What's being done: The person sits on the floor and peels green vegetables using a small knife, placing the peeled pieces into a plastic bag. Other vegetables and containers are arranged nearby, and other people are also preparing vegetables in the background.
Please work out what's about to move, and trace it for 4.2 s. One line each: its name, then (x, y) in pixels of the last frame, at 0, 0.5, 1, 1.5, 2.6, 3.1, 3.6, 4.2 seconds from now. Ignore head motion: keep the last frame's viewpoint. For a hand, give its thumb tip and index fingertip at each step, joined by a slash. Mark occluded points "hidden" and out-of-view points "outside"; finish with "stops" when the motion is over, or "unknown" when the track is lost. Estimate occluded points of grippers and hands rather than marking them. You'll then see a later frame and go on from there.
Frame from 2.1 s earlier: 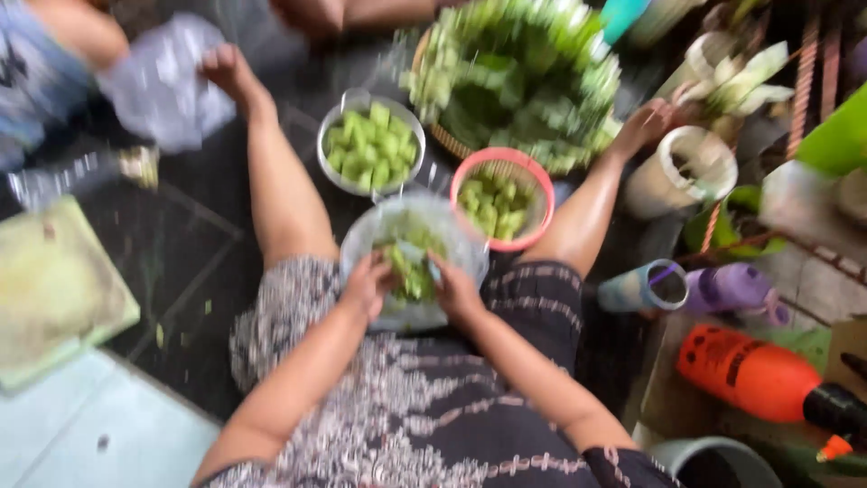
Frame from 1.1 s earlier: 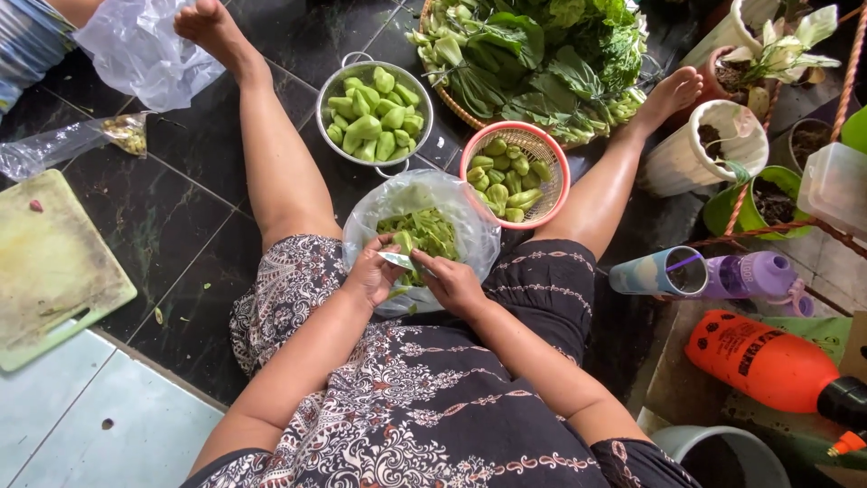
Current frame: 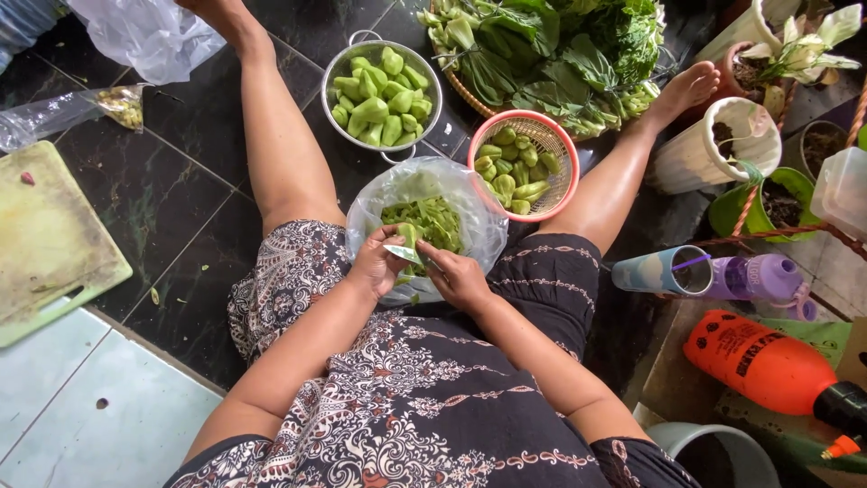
small paring knife: (409, 255) (411, 252) (413, 244) (416, 242) (438, 243) (439, 243) (410, 247) (409, 246)
right hand: (429, 266)/(417, 242) (431, 265)/(418, 238) (433, 260)/(422, 235) (435, 260)/(423, 232) (440, 246)/(426, 224) (437, 254)/(431, 232) (430, 263)/(418, 236) (428, 262)/(416, 235)

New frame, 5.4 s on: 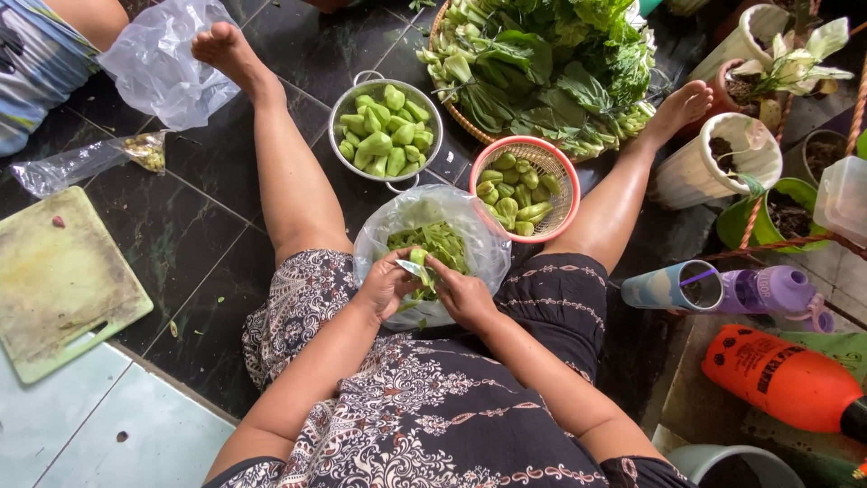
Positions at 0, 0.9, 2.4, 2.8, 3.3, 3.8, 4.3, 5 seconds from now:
left hand: (416, 269)/(418, 248) (418, 270)/(421, 247) (405, 256)/(410, 241) (411, 262)/(416, 248) (410, 262)/(416, 247) (419, 269)/(423, 255) (417, 266)/(425, 250) (410, 262)/(416, 242)

